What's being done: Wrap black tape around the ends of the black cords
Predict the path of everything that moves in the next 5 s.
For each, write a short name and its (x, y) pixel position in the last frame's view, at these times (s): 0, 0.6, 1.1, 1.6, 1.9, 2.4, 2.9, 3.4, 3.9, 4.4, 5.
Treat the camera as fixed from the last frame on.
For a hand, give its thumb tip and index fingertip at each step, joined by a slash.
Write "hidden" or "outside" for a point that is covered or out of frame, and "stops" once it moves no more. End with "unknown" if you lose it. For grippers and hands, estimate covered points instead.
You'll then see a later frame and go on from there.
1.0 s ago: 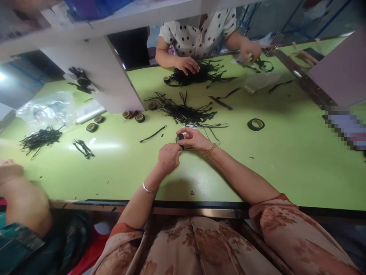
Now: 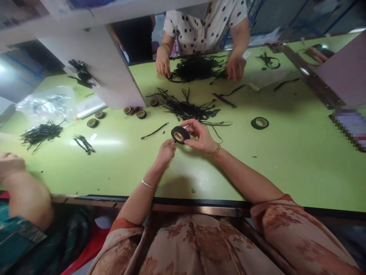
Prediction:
black tape roll: (180, 135) (182, 141) (184, 144) (183, 146) (183, 145) (185, 150) (185, 141) (185, 141) (187, 135) (184, 141) (182, 140)
black cord: (179, 140) (180, 135) (181, 138) (182, 137) (182, 137) (190, 144) (192, 144) (192, 147) (188, 145) (175, 142) (174, 135)
right hand: (182, 142)/(182, 128) (181, 139)/(181, 133) (180, 136)/(184, 137) (180, 137)/(185, 138) (181, 138)/(184, 138) (184, 131)/(179, 140) (181, 141)/(180, 136) (182, 140)/(180, 135) (192, 138)/(185, 124) (190, 147)/(179, 135) (184, 148)/(183, 137)

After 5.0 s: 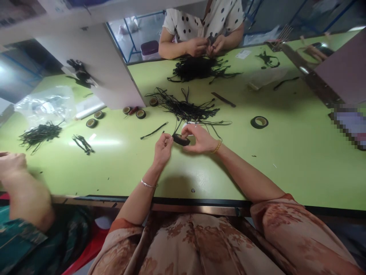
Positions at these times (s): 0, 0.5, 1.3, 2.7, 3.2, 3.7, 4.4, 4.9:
black cord: (173, 134) (181, 136) (181, 138) (192, 146) (184, 151) (174, 139) (181, 135) (181, 136)
left hand: (174, 137)/(171, 142) (176, 140)/(176, 144) (177, 144)/(177, 146) (183, 151)/(186, 153) (182, 151)/(182, 153) (174, 140)/(171, 145) (176, 141)/(175, 144) (177, 142)/(175, 145)
right hand: (183, 148)/(183, 137) (181, 138)/(183, 134) (181, 141)/(183, 136) (188, 133)/(187, 129) (190, 147)/(183, 135) (185, 147)/(180, 139) (180, 144)/(177, 135) (180, 144)/(176, 138)

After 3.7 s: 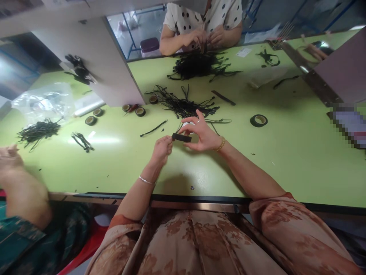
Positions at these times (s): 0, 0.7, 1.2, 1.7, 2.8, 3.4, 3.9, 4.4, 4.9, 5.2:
black cord: (173, 137) (181, 133) (181, 134) (192, 142) (173, 134) (181, 136) (189, 143) (175, 138) (175, 134) (178, 136)
left hand: (174, 138)/(171, 142) (175, 139)/(175, 142) (176, 140)/(175, 142) (184, 148)/(184, 149) (172, 132)/(169, 141) (176, 140)/(178, 145) (184, 147)/(182, 152) (176, 134)/(173, 144) (174, 134)/(172, 139) (176, 139)/(176, 143)

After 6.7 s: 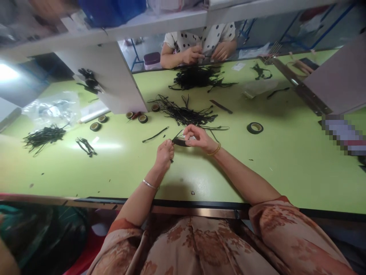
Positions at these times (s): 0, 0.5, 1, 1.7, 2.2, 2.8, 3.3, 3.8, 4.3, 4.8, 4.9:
black tape roll: (181, 142) (188, 148) (192, 147) (190, 147) (191, 150) (192, 152) (192, 152) (197, 144) (195, 143) (191, 148) (191, 147)
black cord: (173, 140) (183, 149) (195, 154) (179, 150) (184, 145) (188, 148) (195, 153) (198, 152) (187, 150) (181, 145) (181, 144)
left hand: (173, 137)/(172, 146) (186, 150)/(184, 154) (190, 156)/(189, 159) (181, 143)/(179, 151) (185, 146)/(181, 150) (187, 152)/(186, 153) (189, 155)/(188, 157) (190, 155)/(189, 157) (186, 149)/(184, 155) (183, 144)/(179, 149) (184, 145)/(180, 150)
right hand: (185, 144)/(185, 135) (191, 131)/(186, 138) (189, 146)/(195, 137) (192, 153)/(198, 143) (191, 143)/(191, 139) (191, 147)/(194, 147) (194, 138)/(195, 152) (194, 144)/(199, 147) (197, 150)/(197, 147) (198, 154)/(195, 148) (197, 153)/(193, 144)

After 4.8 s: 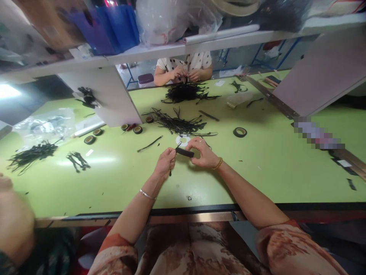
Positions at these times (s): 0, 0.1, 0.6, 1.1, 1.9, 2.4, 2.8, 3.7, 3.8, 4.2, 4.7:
black cord: (174, 150) (175, 150) (179, 155) (180, 158) (180, 156) (176, 151) (185, 160) (178, 153) (176, 151) (177, 152) (180, 154)
left hand: (177, 149)/(173, 155) (178, 150)/(175, 155) (181, 156)/(179, 159) (179, 157)/(178, 160) (181, 155)/(179, 161) (180, 153)/(176, 158) (185, 160)/(183, 162) (181, 153)/(177, 160) (178, 150)/(174, 157) (180, 152)/(177, 156) (180, 156)/(182, 156)
right hand: (191, 159)/(188, 153) (190, 157)/(186, 149) (184, 152)/(187, 155) (184, 143)/(187, 150) (191, 148)/(195, 140) (185, 149)/(185, 148) (183, 147)/(183, 145) (192, 146)/(195, 141) (191, 147)/(193, 144) (185, 148)/(182, 145) (187, 146)/(183, 144)

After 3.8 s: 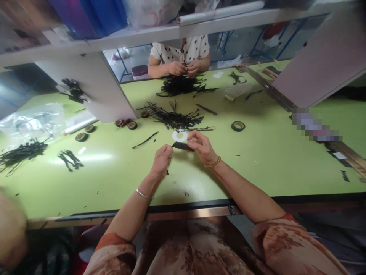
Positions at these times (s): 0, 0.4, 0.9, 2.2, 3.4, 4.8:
black tape roll: (184, 146) (179, 150) (181, 148) (179, 157) (176, 164) hidden
left hand: (174, 146)/(171, 154) (176, 148)/(173, 152) (177, 152)/(179, 153) (173, 151)/(173, 152) (171, 151)/(171, 154) (172, 151)/(170, 157)
right hand: (187, 144)/(190, 140) (181, 144)/(178, 141) (183, 142)/(179, 140) (176, 155)/(175, 150) (169, 155)/(172, 155) (172, 154)/(178, 157)

